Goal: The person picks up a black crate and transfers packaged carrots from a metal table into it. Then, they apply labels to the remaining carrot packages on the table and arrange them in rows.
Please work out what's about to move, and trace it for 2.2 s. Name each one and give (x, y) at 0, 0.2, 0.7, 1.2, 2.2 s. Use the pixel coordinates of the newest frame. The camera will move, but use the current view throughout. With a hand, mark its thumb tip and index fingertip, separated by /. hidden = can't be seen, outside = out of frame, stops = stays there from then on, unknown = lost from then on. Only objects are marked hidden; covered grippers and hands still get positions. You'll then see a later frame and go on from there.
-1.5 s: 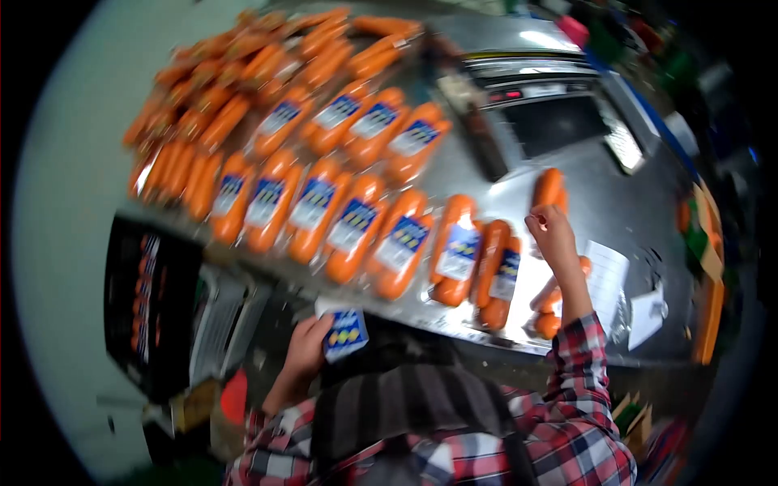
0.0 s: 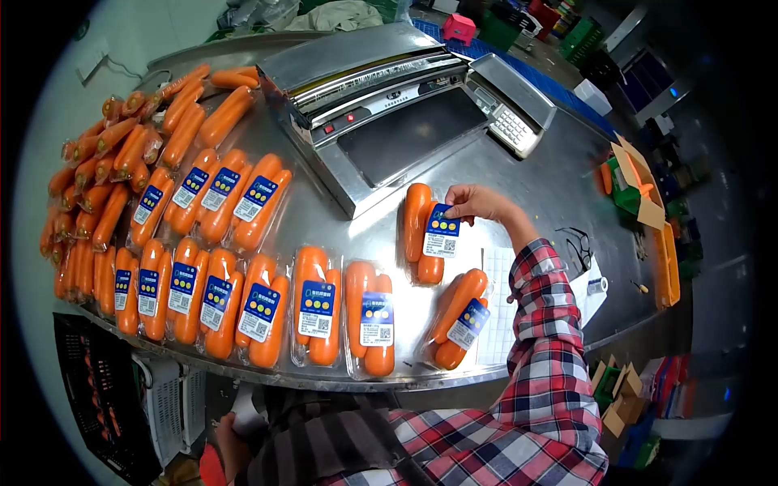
white label backing strip: (247, 411) (251, 413) (240, 402) (192, 410) (181, 401)
blue and white label: (441, 231) (429, 232) stops
left hand: (233, 417)/(234, 414) (236, 420)/(242, 416) (255, 431)/(261, 427) (209, 430)/(222, 438) (179, 404)/(186, 403)
right hand: (447, 212)/(449, 209) (433, 216)/(435, 210) (305, 291)/(299, 274) (217, 431)/(210, 430) (193, 419)/(191, 411)

